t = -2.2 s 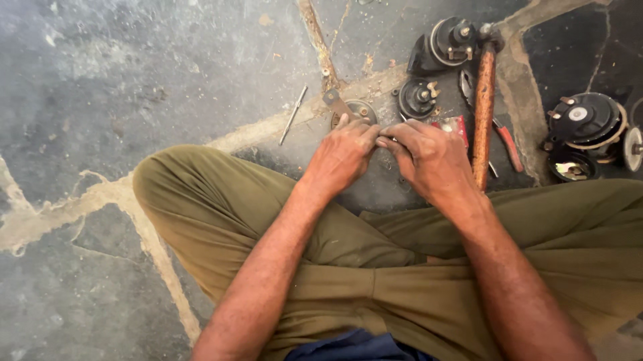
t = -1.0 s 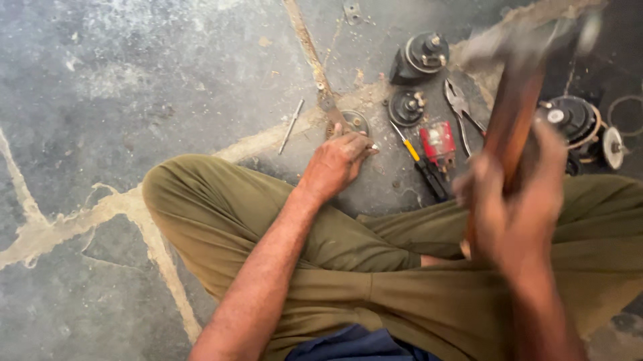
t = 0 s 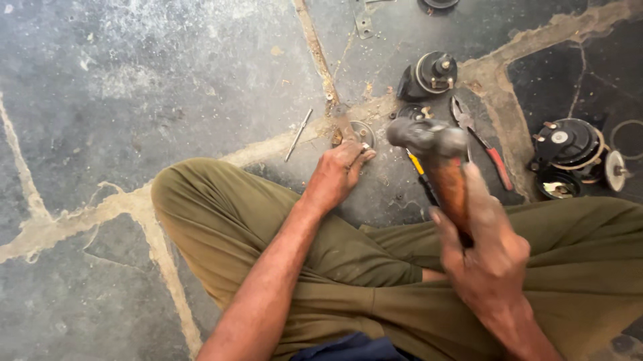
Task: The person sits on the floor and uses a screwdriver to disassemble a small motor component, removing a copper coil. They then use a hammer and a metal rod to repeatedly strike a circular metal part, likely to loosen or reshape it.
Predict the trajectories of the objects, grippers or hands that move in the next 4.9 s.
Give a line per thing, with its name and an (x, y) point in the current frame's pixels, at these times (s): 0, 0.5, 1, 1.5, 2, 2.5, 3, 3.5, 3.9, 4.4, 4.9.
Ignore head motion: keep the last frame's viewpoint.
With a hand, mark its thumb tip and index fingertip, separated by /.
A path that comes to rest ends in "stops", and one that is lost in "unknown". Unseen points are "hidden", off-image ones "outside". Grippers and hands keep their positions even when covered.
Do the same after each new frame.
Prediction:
ball-peen hammer with wooden handle: (450, 183) (427, 189) (408, 193) (413, 189) (459, 200) (394, 134) (409, 155) (413, 170) (398, 174) (369, 174) (445, 180)
dark metal punch rod: (363, 145) (370, 160) (370, 158) (369, 156) (369, 154) (370, 156) (372, 162) (378, 159) (368, 164) stops
left hand: (369, 158)/(367, 152) (369, 166)/(371, 157) (367, 165)/(369, 156) (364, 164)/(366, 157) (367, 164)/(368, 157) (372, 163)/(373, 153) (359, 143)/(328, 104) (363, 143)/(337, 115) (364, 143)/(345, 119) (365, 164)/(363, 128) (369, 167)/(369, 158)
right hand: (438, 210)/(468, 169) (419, 212)/(438, 171) (418, 218)/(435, 177) (419, 216)/(434, 174) (434, 218)/(469, 177) (379, 151)/(400, 146) (394, 161)/(411, 152) (402, 165)/(422, 158) (388, 170)/(403, 160) (377, 177)/(376, 163) (429, 195)/(453, 161)

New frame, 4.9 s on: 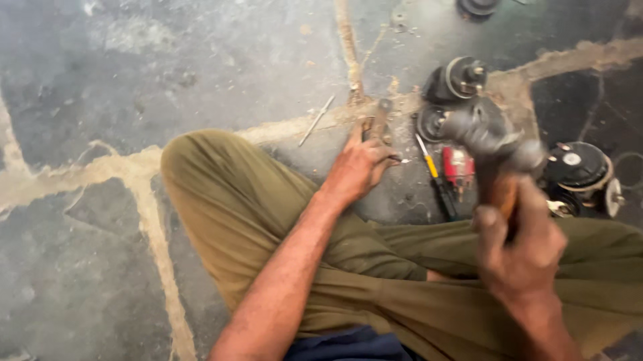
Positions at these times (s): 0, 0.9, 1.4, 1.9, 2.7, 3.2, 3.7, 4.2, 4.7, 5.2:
ball-peen hammer with wooden handle: (499, 189) (442, 197) (448, 192) (433, 195) (496, 182) (480, 193) (477, 187) (456, 199) (438, 195) (473, 193)
dark metal punch rod: (394, 158) (388, 155) (392, 150) (387, 145) (379, 135) (394, 149) (404, 153) (391, 157) stops
left hand: (394, 164)/(395, 155) (391, 161)/(397, 150) (391, 161)/(395, 150) (386, 161)/(393, 149) (394, 145)/(393, 136) (406, 154)/(405, 145) (406, 162)/(407, 151) (391, 162)/(396, 150) (383, 152)/(392, 141) (391, 159)/(394, 151)
right hand: (469, 201)/(502, 170) (444, 216)/(460, 179) (445, 214)/(463, 177) (434, 216)/(450, 175) (487, 192)/(479, 193) (476, 197)/(467, 202) (470, 195)/(462, 197) (450, 216)/(473, 178) (437, 213)/(456, 165) (453, 206)/(483, 163)

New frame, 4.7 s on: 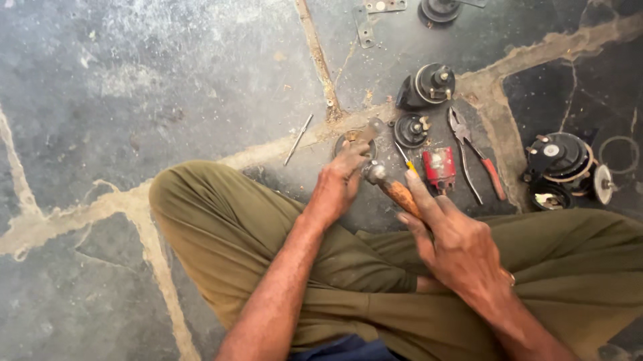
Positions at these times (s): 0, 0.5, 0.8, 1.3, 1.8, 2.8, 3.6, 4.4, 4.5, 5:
ball-peen hammer with wooden handle: (407, 201) (435, 196) (426, 185) (441, 204) (406, 181) (397, 179) (405, 178) (412, 180) (413, 182) (414, 187)
dark metal punch rod: (368, 167) (366, 165) (367, 161) (366, 158) (361, 158) hidden (358, 143) (362, 148) (364, 148) (368, 149)
right hand: (409, 218)/(418, 172) (422, 210)/(438, 168) (419, 206)/(435, 163) (422, 212)/(439, 174) (410, 203)/(421, 159) (398, 199)/(407, 153) (397, 200)/(407, 157) (413, 202)/(426, 161) (411, 202)/(424, 161) (404, 197)/(415, 150)

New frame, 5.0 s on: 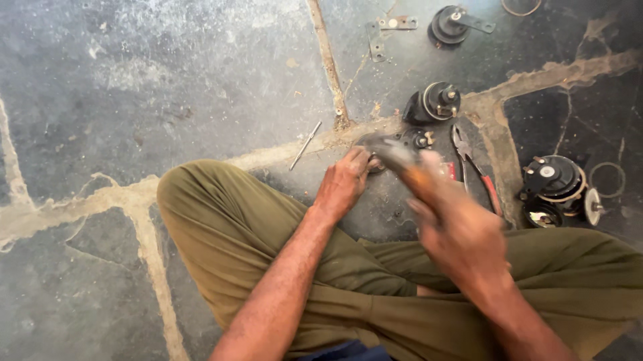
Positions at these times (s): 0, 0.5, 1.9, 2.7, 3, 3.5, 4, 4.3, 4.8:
ball-peen hammer with wooden handle: (424, 187) (420, 175) (464, 153) (459, 152) (458, 153) (458, 155) (472, 163) stops
dark metal punch rod: (372, 154) (375, 156) (354, 140) (359, 151) (367, 161) (380, 162) (398, 167) (410, 168) (426, 167)
round metal plate with rusty bracket: (371, 152) (371, 153) (378, 149) (378, 149) (378, 149) (381, 148) (380, 147) (380, 149) (386, 155)
left hand: (373, 163)/(370, 157) (364, 164)/(373, 148) (364, 149)/(365, 144) (369, 157)/(371, 149) (377, 166)/(379, 157) (391, 167)/(395, 156) (402, 173)/(401, 164) (403, 175)/(405, 156) (380, 167)/(375, 126)
right hand: (412, 197)/(428, 151) (418, 195)/(431, 146) (445, 154)/(465, 123) (443, 149)/(458, 132) (442, 147)/(459, 131) (441, 149)/(457, 133) (432, 161)/(449, 134) (416, 172)/(418, 159) (435, 168)/(437, 161)

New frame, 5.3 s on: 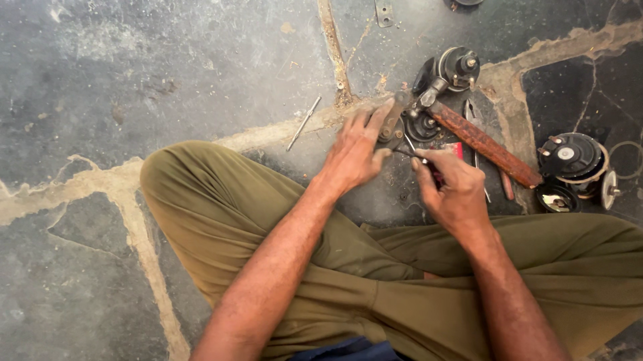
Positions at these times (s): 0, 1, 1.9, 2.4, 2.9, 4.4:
ball-peen hammer with wooden handle: (477, 139) (479, 144) (469, 178) (487, 175) (473, 173) (437, 141)
dark metal punch rod: (408, 154) (394, 150) (388, 151) (392, 152) (391, 151) (388, 138)
round metal plate with rusty bracket: (386, 131) (372, 123) stops
left hand: (388, 156)/(390, 102) (396, 155)/(397, 144) (388, 155)/(394, 149) (380, 158)/(391, 149) (389, 158)/(389, 146) (387, 148)/(388, 135)
right hand: (418, 161)/(421, 151) (441, 127)/(455, 102) (463, 182)/(473, 159) (467, 181)/(471, 158) (456, 183)/(466, 161) (407, 153)/(436, 131)

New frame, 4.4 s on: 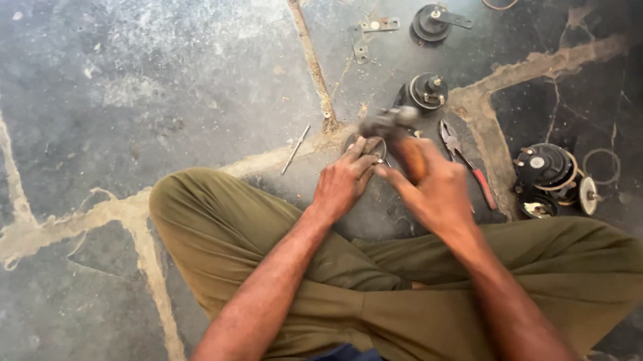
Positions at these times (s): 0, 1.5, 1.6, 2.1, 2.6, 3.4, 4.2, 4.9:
ball-peen hammer with wooden handle: (410, 158) (486, 172) (484, 198) (424, 191) (425, 197) (443, 194) (419, 199) (432, 202)
dark metal punch rod: (376, 160) (383, 161) (385, 157) (385, 161) (390, 148) (380, 160) stops
left hand: (375, 170)/(375, 159) (387, 167)/(386, 158) (387, 168)/(387, 158) (390, 168)/(390, 158) (381, 166)/(382, 154) (384, 167)/(377, 156) (382, 168)/(381, 155) (384, 169)/(379, 160)
right hand: (386, 170)/(410, 150) (450, 179)/(466, 160) (439, 191)/(456, 166) (418, 197)/(444, 163) (415, 205)/(439, 170) (426, 197)/(438, 174) (414, 207)/(432, 178) (409, 205)/(426, 174)

